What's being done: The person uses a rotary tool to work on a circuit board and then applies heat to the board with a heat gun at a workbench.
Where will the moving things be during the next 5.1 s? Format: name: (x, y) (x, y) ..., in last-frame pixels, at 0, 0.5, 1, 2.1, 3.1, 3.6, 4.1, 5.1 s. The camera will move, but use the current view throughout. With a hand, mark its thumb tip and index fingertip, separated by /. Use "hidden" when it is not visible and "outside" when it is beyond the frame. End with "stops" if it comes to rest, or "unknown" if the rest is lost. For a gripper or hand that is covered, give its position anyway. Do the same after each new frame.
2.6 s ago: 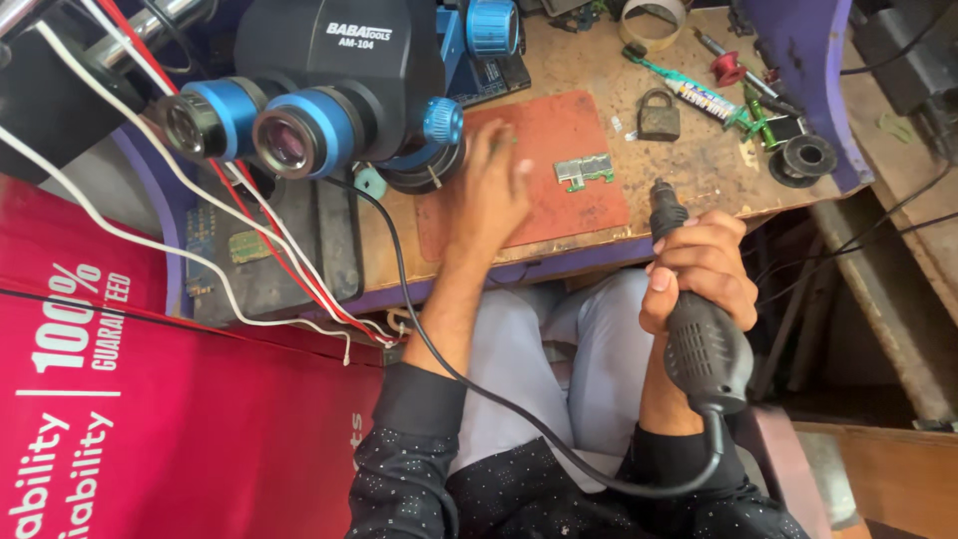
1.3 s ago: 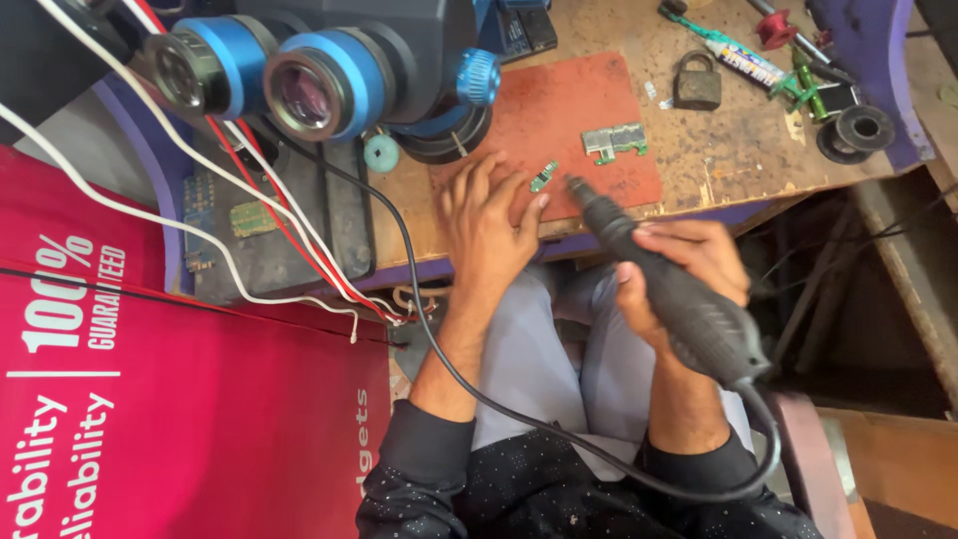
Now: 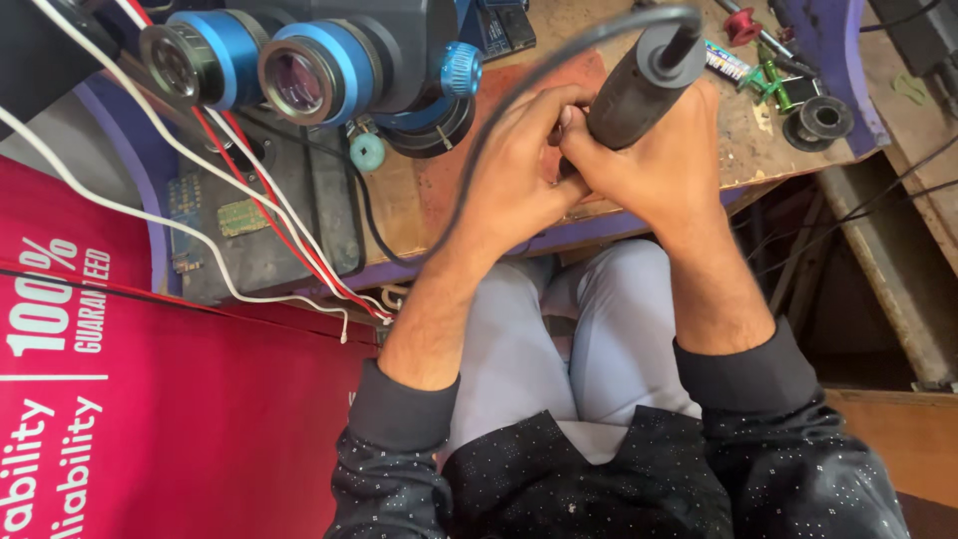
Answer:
black corded heat gun: (636, 93) (567, 72) (547, 84) (556, 83) (571, 93) (552, 99) (565, 96) (564, 99)
left hand: (596, 163)/(589, 88) (593, 139)/(567, 83) (586, 139)/(553, 107) (598, 131)/(549, 96) (598, 137)/(567, 85) (594, 140)/(554, 107) (606, 137)/(567, 112) (607, 141)/(565, 124)
right hand: (569, 117)/(603, 118) (648, 179)/(653, 178) (619, 177)/(615, 152) (627, 164)/(616, 155) (629, 162)/(623, 160) stops

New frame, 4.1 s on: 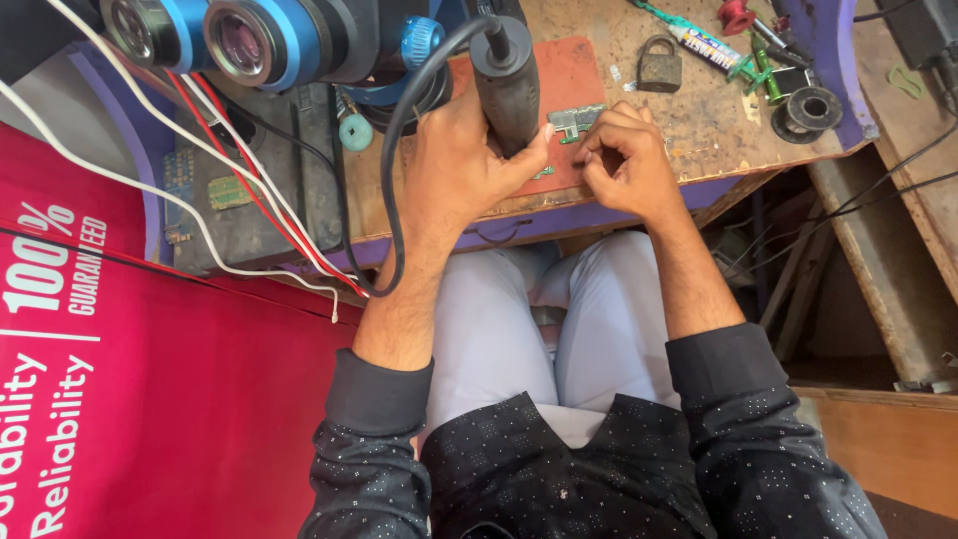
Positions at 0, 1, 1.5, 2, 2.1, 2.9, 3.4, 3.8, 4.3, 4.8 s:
left hand: (548, 130)/(510, 106) (551, 135)/(512, 118) (541, 132)/(499, 91) (558, 133)/(516, 118) (558, 134)/(516, 120) (545, 130)/(506, 112) (539, 131)/(497, 83) (558, 132)/(515, 116) (560, 132)/(520, 111) (538, 131)/(491, 82)

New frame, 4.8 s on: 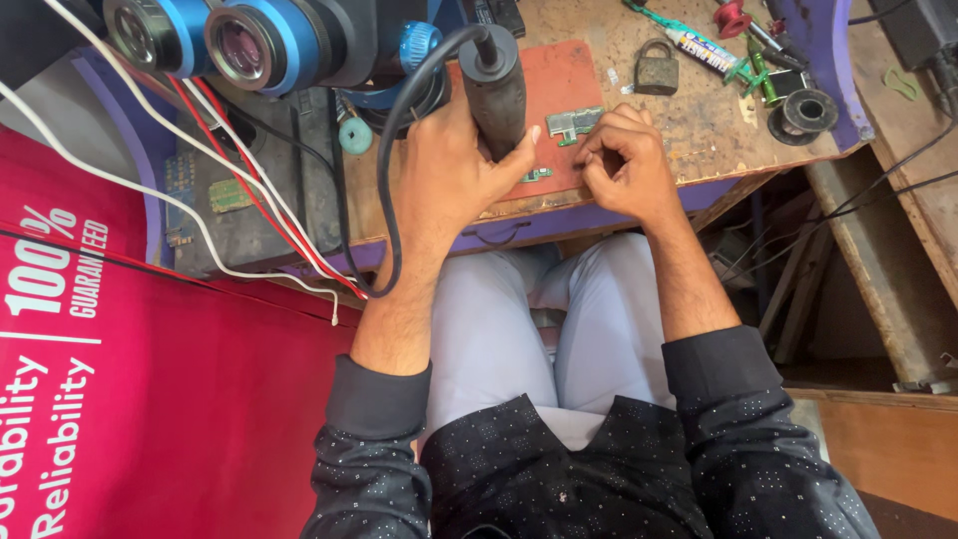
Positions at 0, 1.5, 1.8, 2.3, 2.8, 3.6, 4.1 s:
black corded heat gun: (495, 93) (512, 97) (529, 98) (490, 101) (438, 120) (427, 119) (466, 117)
left hand: (533, 134)/(486, 86) (553, 136)/(514, 113) (566, 132)/(524, 116) (531, 136)/(475, 79) (501, 146)/(466, 153) (490, 144)/(462, 152) (525, 145)/(491, 149)
right hand: (595, 161)/(589, 163) (594, 161)/(586, 164) (591, 162)/(588, 164) (591, 166)/(584, 163) (568, 218)/(528, 172) (562, 217)/(527, 172) (587, 170)/(565, 116)

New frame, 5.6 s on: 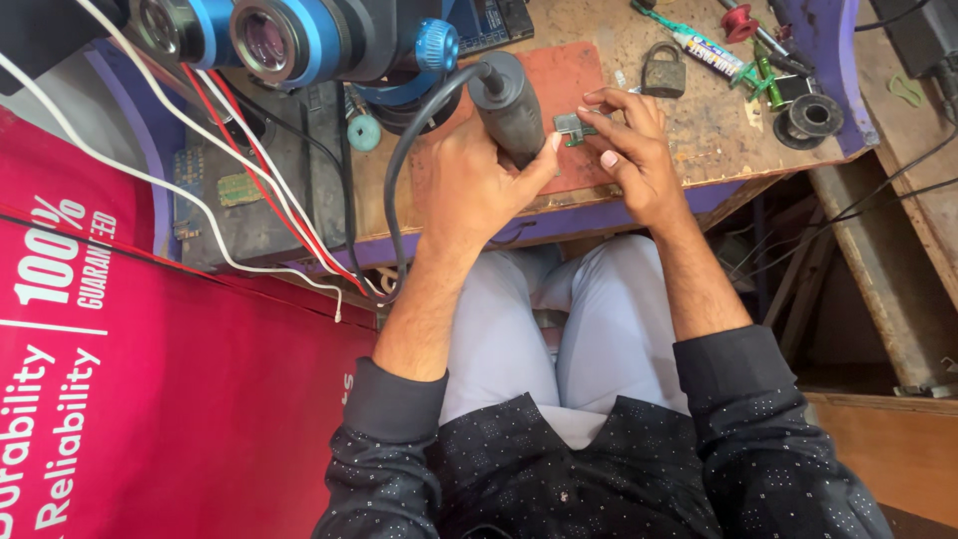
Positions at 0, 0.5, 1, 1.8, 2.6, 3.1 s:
black corded heat gun: (509, 111) (516, 101) (492, 106) (472, 104) (461, 119) (536, 108)
left hand: (558, 139)/(518, 133) (565, 133)/(529, 124) (539, 134)/(500, 121) (533, 128)/(499, 133) (527, 138)/(499, 153) (578, 135)/(539, 124)
right hand: (602, 165)/(583, 114) (602, 163)/(583, 112) (603, 163)/(584, 115) (575, 172)/(570, 153) (596, 170)/(585, 148) (617, 161)/(612, 127)

